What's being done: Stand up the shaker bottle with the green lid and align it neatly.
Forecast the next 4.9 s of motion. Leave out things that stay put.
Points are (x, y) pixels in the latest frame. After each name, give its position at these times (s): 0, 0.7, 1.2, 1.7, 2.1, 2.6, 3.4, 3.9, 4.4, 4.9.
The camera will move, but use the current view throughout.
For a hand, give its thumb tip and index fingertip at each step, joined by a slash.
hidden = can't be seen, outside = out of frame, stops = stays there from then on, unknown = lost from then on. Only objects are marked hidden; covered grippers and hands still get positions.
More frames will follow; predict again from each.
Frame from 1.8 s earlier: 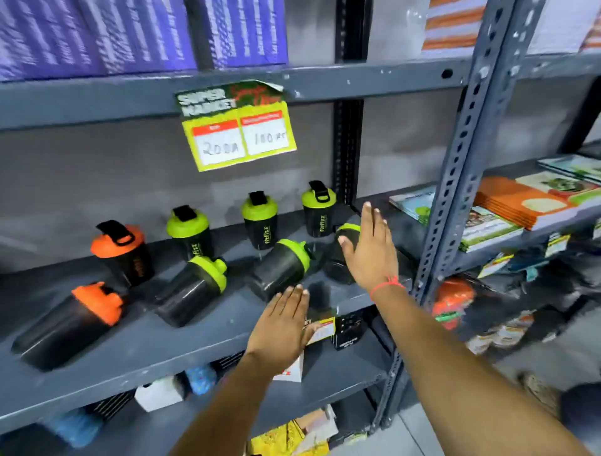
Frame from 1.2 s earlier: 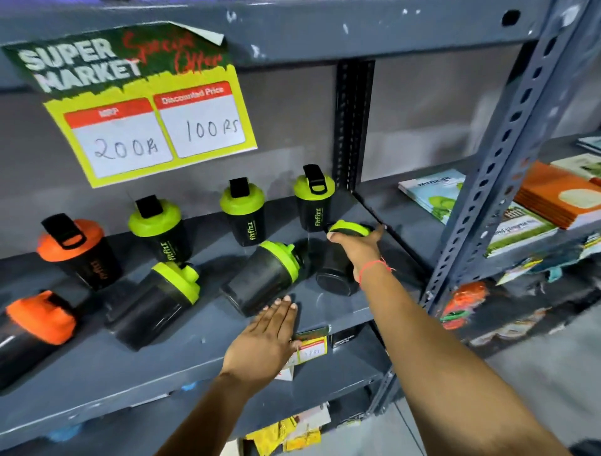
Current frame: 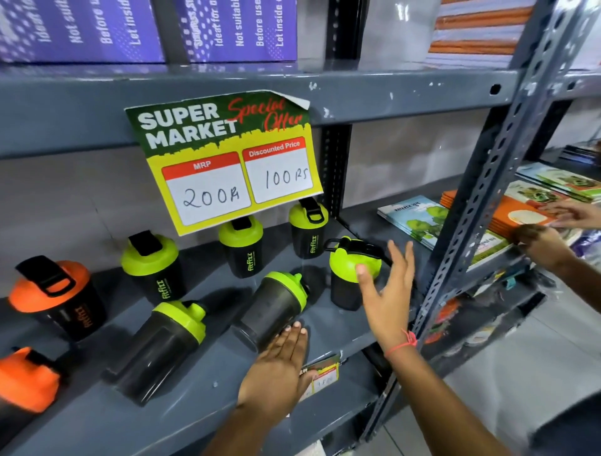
black shaker bottle with green lid: (351, 276) (347, 274) (358, 273) (351, 278) (354, 279) (330, 291) stops
black shaker bottle with bright green lid: (271, 309) (271, 309) (271, 309) (271, 309) (271, 309) (264, 314) (266, 296) (269, 294) (272, 297) (273, 299)
left hand: (315, 356)/(301, 341) (312, 354)/(293, 338) (313, 356)/(294, 339) (316, 356)/(297, 340) (315, 356)/(296, 343) (233, 398)/(217, 393) (218, 397)/(214, 399) (234, 399)/(221, 361) (224, 418)/(219, 345) (226, 414)/(219, 347)
right hand: (352, 263)/(386, 238) (352, 231)/(334, 220) (353, 250)/(348, 242) (333, 238)/(343, 224) (334, 237)/(347, 227) (263, 278)/(295, 253) (267, 280)/(287, 272) (261, 319)/(276, 283) (286, 271)/(247, 264) (248, 278)/(275, 258)

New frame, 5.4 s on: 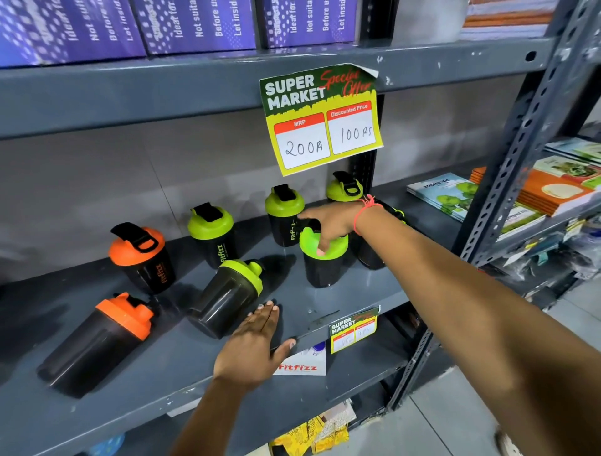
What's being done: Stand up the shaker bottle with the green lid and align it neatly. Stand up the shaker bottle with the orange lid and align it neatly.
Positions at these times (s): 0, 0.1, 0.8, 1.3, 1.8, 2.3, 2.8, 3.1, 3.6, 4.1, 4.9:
black shaker bottle with bright green lid: (323, 256) (324, 255) (330, 252) (337, 243) stops
black shaker bottle with green lid: (226, 297) (226, 297) (226, 297) (226, 297) (227, 302) (259, 275) (257, 279) (260, 281) (245, 283) (261, 282) (257, 278)
left hand: (294, 338)/(275, 304) (293, 339)/(274, 301) (292, 343)/(274, 297) (260, 370)/(249, 357) (187, 380)/(187, 368) (194, 379)/(200, 328) (190, 380)/(200, 320) (201, 362)/(201, 318) (208, 359)/(202, 327) (205, 360)/(204, 320) (205, 361)/(203, 319)
right hand: (319, 252)/(301, 214) (326, 255)/(307, 220) (322, 255)/(322, 218) (258, 223)/(280, 194) (211, 276)/(255, 257) (240, 278)/(271, 245) (243, 273)/(273, 247) (260, 251)/(252, 244) (256, 250)/(232, 243) (238, 258)/(253, 241) (228, 263)/(254, 234)

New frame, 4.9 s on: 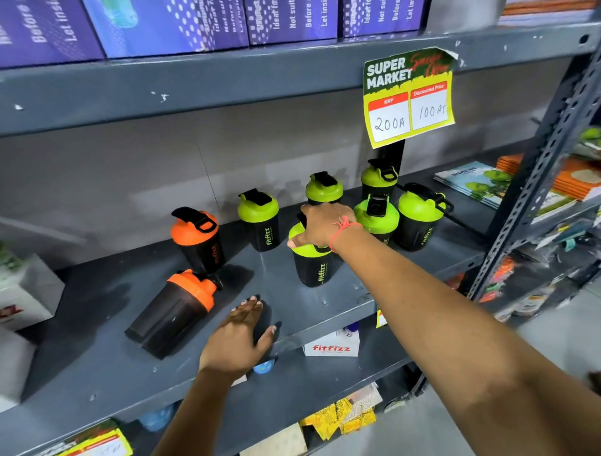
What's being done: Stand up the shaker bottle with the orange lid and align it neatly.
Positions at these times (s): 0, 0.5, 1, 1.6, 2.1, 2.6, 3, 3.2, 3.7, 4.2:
black shaker bottle with orange lid: (173, 312) (173, 312) (168, 311) (168, 312) (219, 303) (209, 273) (212, 279) (256, 268) (246, 283) (225, 282)
left hand: (273, 327)/(260, 294) (249, 355)/(236, 315) (123, 406)/(129, 389) (120, 393)/(129, 376) (127, 399)/(137, 339) (166, 365)/(175, 318) (167, 365)/(169, 317) (167, 365)/(173, 318) stops
right hand: (287, 240)/(306, 215) (279, 228)/(299, 188) (162, 284)/(199, 262) (160, 291)/(196, 271) (207, 283)/(236, 256) (229, 313)/(222, 265) (187, 241)/(209, 205) (213, 258)/(238, 227) (226, 274)/(245, 247) (208, 290)/(218, 250)

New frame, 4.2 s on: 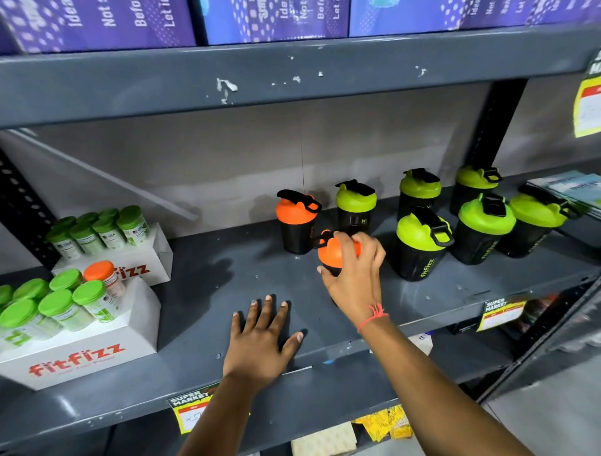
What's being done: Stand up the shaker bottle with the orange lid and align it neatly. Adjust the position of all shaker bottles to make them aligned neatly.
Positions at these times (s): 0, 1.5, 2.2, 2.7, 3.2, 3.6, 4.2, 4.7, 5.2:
black shaker bottle with green lid: (421, 245) (421, 245) (421, 245) (421, 245) (421, 245) (421, 245) (421, 245) (418, 247) (392, 252)
black shaker bottle with orange lid: (338, 265) (334, 264) (328, 263) (327, 264) (313, 273) stops
left hand: (299, 335)/(286, 294) (301, 334)/(285, 295) (288, 305)/(277, 291) (312, 277)/(316, 265) (311, 289)/(299, 284) (315, 289)/(298, 285) (431, 316)/(386, 287) (424, 250)/(391, 259) (397, 261)/(368, 263)
right hand: (320, 271)/(339, 233) (324, 246)/(317, 224) (359, 217)/(351, 223) (348, 264)/(333, 266) (337, 267)/(321, 268) (340, 265)/(323, 268) (470, 265)/(453, 260) (439, 247)/(414, 255) (415, 253)/(396, 255)

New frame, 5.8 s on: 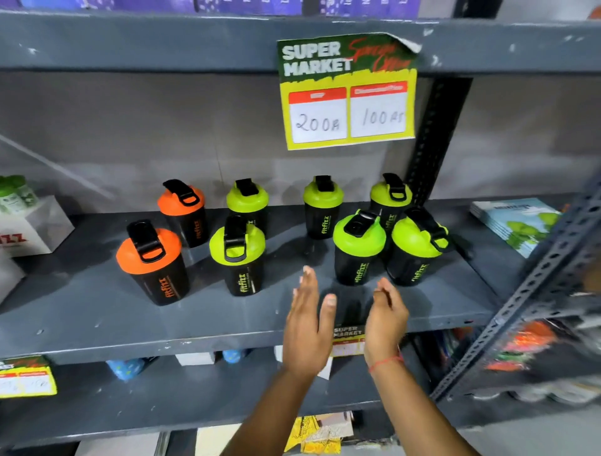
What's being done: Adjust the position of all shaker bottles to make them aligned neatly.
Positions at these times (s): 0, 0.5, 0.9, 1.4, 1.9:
black shaker bottle with bright green lid: (357, 248) (353, 250) (329, 251) stops
left hand: (333, 291)/(307, 263) (341, 255)/(335, 261) (314, 264)/(316, 266) (413, 282)/(387, 265) (413, 263)/(399, 261)
right hand: (375, 292)/(375, 280) (358, 296)/(360, 256) (343, 297)/(336, 259) (442, 296)/(448, 272) (423, 296)/(413, 257)

